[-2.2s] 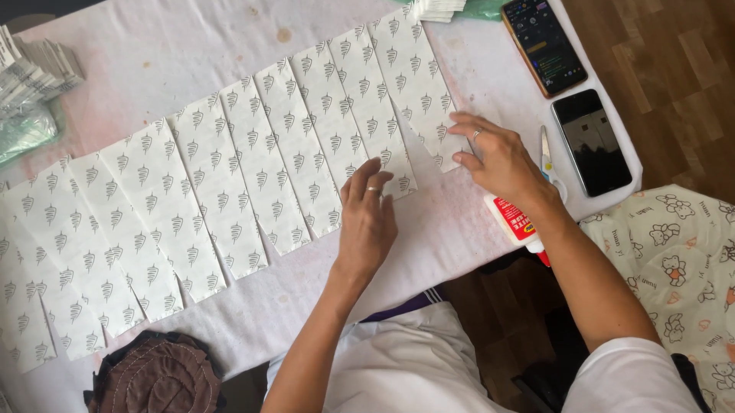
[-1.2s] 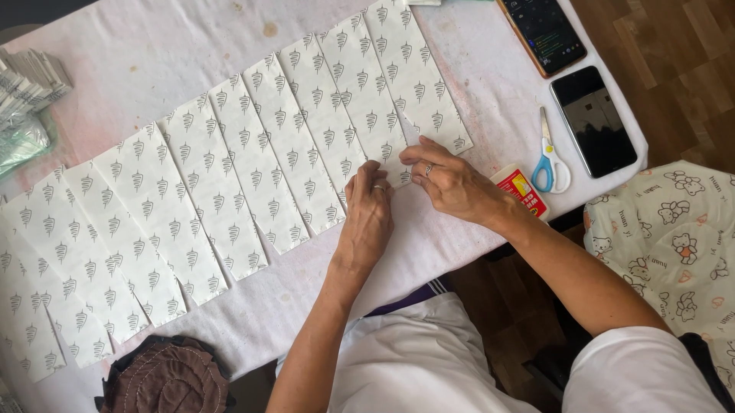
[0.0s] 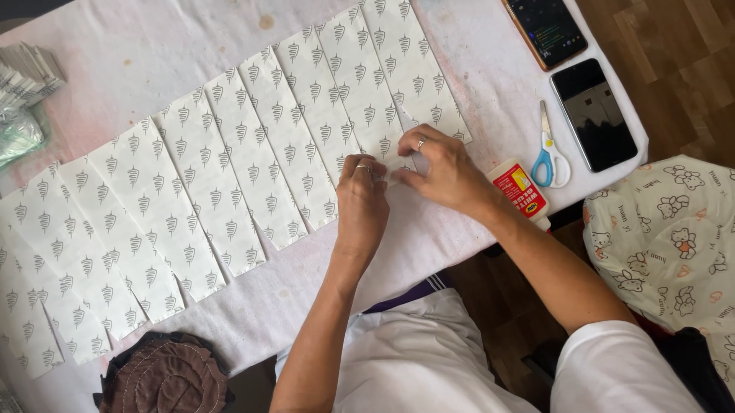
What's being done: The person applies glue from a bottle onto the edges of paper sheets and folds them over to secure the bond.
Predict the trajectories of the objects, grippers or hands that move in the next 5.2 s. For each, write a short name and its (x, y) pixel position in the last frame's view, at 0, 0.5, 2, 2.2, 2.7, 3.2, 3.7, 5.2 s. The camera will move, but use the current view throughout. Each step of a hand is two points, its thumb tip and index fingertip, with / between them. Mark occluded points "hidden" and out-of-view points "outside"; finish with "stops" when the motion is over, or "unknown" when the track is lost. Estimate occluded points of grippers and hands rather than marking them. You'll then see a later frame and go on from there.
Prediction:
white patterned paper sleeve: (317, 112) (317, 112) (327, 114) (328, 114) (325, 113) (326, 116) (324, 120) (348, 96)
white patterned paper sleeve: (283, 135) (283, 135) (283, 135) (283, 135) (283, 135) (283, 135) (282, 138) (309, 125)
left hand: (380, 182)/(382, 176) (380, 183)/(382, 176) (359, 201)/(356, 205) (359, 198)/(355, 202) (351, 200)/(350, 196) (352, 198)/(352, 195) (320, 207)/(325, 191) (345, 214)/(345, 216)
right hand: (396, 174)/(398, 156) (413, 167)/(402, 156) (380, 191)/(384, 190) (378, 190)/(386, 190) (379, 186)/(377, 182) (376, 187)/(373, 176) (365, 189)/(343, 179) (366, 200)/(374, 200)

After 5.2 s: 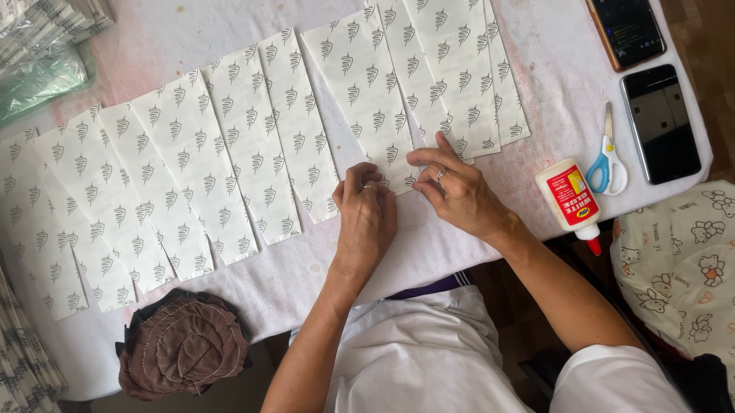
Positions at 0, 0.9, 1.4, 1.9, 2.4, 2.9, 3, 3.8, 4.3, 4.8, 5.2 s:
white patterned paper sleeve: (363, 98) (360, 98) (359, 100) (405, 84) (417, 80) stops
white patterned paper sleeve: (297, 126) (297, 126) (297, 126) (306, 119) (336, 110) (342, 108) (342, 108) (342, 107) (342, 109) (364, 104) (387, 92)
white patterned paper sleeve: (250, 147) (250, 147) (250, 147) (250, 147) (250, 147) (250, 147) (250, 147) (250, 147) (250, 147) (276, 138) (316, 127)
left hand: (386, 195)/(385, 197) (384, 193)/(379, 179) (381, 195)/(381, 180) (339, 202)/(353, 161) (368, 210)/(370, 197) (370, 203)/(369, 208) (369, 201)/(368, 208) (384, 193)/(357, 187) (362, 205)/(355, 192) (371, 193)/(331, 167) (346, 225)/(343, 200)
right hand: (412, 183)/(420, 184) (416, 179)/(415, 170) (425, 177)/(413, 166) (431, 167)/(421, 143) (392, 199)/(389, 188) (394, 193)/(399, 194) (390, 192)/(398, 193) (395, 191)/(394, 182) (399, 188)/(395, 182) (398, 188)/(383, 166) (370, 212)/(360, 199)

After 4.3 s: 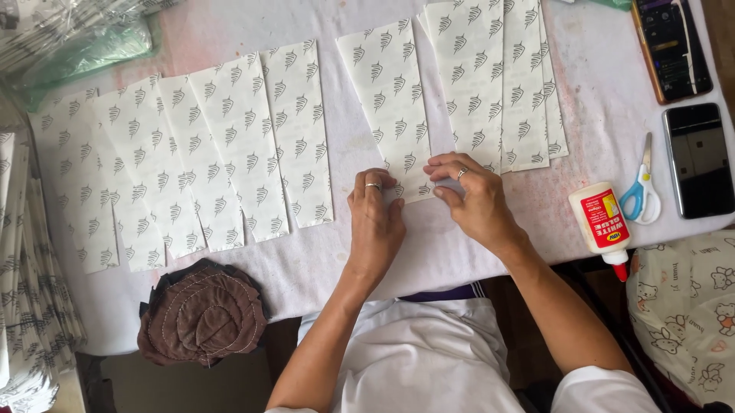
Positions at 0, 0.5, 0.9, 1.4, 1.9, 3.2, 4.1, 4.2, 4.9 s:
white patterned paper sleeve: (389, 108) (411, 109) (376, 76) stops
white patterned paper sleeve: (299, 134) (322, 129) (365, 122) (361, 123) (359, 121) (343, 136) (408, 109) stops
white patterned paper sleeve: (241, 147) (241, 147) (241, 147) (241, 147) (241, 147) (241, 147) (367, 125) stops
left hand: (396, 203)/(393, 188) (406, 192)/(372, 162) (380, 219)/(381, 194) (375, 217)/(373, 217) (373, 211)/(368, 211) (323, 195)/(306, 175) (371, 224)/(373, 214) (371, 224)/(372, 219) (375, 220)/(371, 221)
right hand: (434, 190)/(433, 183) (435, 190)/(425, 166) (406, 208)/(399, 195) (402, 211)/(404, 211) (396, 204)/(402, 201) (378, 213)/(365, 189) (395, 223)/(395, 208) (399, 226)/(400, 216) (398, 215)/(406, 216)

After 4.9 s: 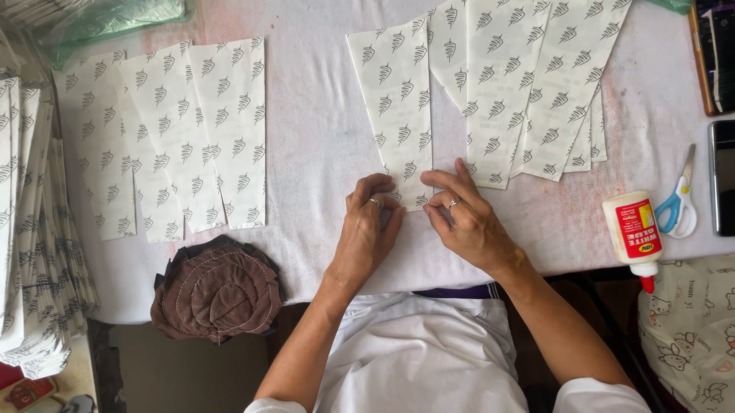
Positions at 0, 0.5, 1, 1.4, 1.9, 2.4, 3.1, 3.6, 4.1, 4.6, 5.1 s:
white patterned paper sleeve: (396, 110) (396, 115) (397, 116) (452, 105) (485, 96) stops
white patterned paper sleeve: (233, 132) (233, 132) (233, 132) (235, 132) (383, 119) (373, 118) (376, 117) (369, 119) (356, 133) (377, 129) (464, 103)
white patterned paper sleeve: (180, 138) (180, 138) (180, 138) (180, 138) (180, 138) (180, 138) (180, 138) (180, 138) (180, 138) (180, 138) (374, 112)
left hand: (400, 209)/(396, 210) (393, 207)/(391, 193) (389, 210)/(392, 193) (325, 185)/(282, 154) (381, 227)/(385, 186) (386, 218)/(388, 211) (386, 208)/(381, 209) (405, 207)/(382, 191) (378, 213)/(375, 196) (262, 179)/(228, 161) (439, 207)/(410, 153)
right hand: (424, 207)/(432, 208) (426, 204)/(427, 193) (428, 197)/(415, 187) (450, 193)/(448, 165) (406, 219)/(403, 203) (412, 218)/(412, 207) (409, 205)/(415, 200) (414, 205)/(410, 194) (407, 206)/(405, 192) (407, 205)/(392, 180) (459, 191)/(442, 166)

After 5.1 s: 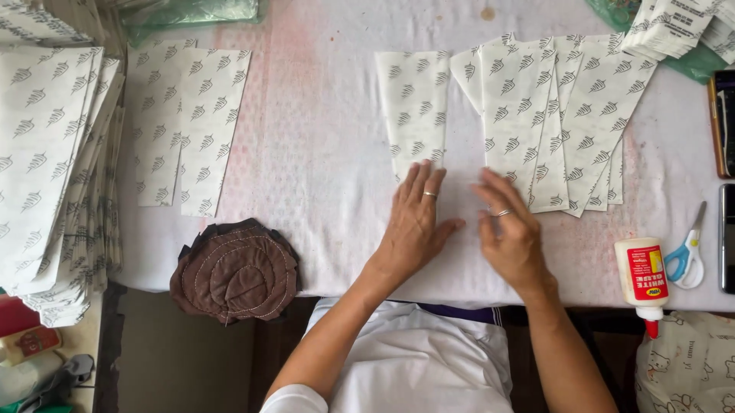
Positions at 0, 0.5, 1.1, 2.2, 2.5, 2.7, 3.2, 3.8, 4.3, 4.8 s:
white patterned paper sleeve: (415, 128) (421, 136) (419, 133) (420, 136) (469, 129) (496, 125) stops
white patterned paper sleeve: (211, 130) (211, 130) (211, 130) (211, 130) (264, 125) (384, 128) (422, 135) (415, 136) stops
left hand: (461, 225)/(442, 170) (410, 227)/(412, 225) (410, 219)/(402, 223) (283, 172)/(265, 148) (323, 171)/(288, 140) (437, 203)/(412, 159) (395, 230)/(403, 213) (404, 224)/(399, 229) (400, 223)/(392, 215) (396, 219)/(391, 202)
right hand: (483, 211)/(473, 185) (435, 227)/(436, 221) (431, 218)/(440, 223) (434, 220)/(418, 205) (474, 216)/(452, 191) (506, 211)/(482, 186) (416, 234)/(419, 220) (426, 222)/(432, 227) (420, 221)/(428, 211) (429, 222)/(427, 212)

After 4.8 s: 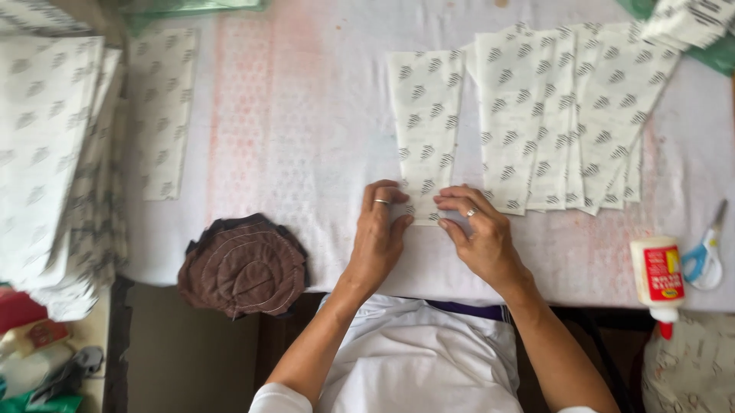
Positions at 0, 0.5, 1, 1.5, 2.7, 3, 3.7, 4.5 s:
white patterned paper sleeve: (425, 133) (447, 129) (575, 121) stops
white patterned paper sleeve: (162, 114) (158, 110) (378, 119) (397, 125) (384, 127) stops
left hand: (406, 215)/(401, 198) (205, 158)/(177, 138) (431, 208)/(393, 156) (364, 223)/(369, 200) (372, 219)/(361, 213) (368, 217)/(362, 206) (374, 218)/(364, 204) (363, 222)/(368, 195)
right hand: (440, 218)/(439, 208) (437, 218)/(435, 198) (450, 206)/(441, 189) (384, 231)/(383, 211) (381, 215)/(395, 204) (399, 216)/(399, 209) (400, 219)/(402, 211) (434, 211)/(410, 195)

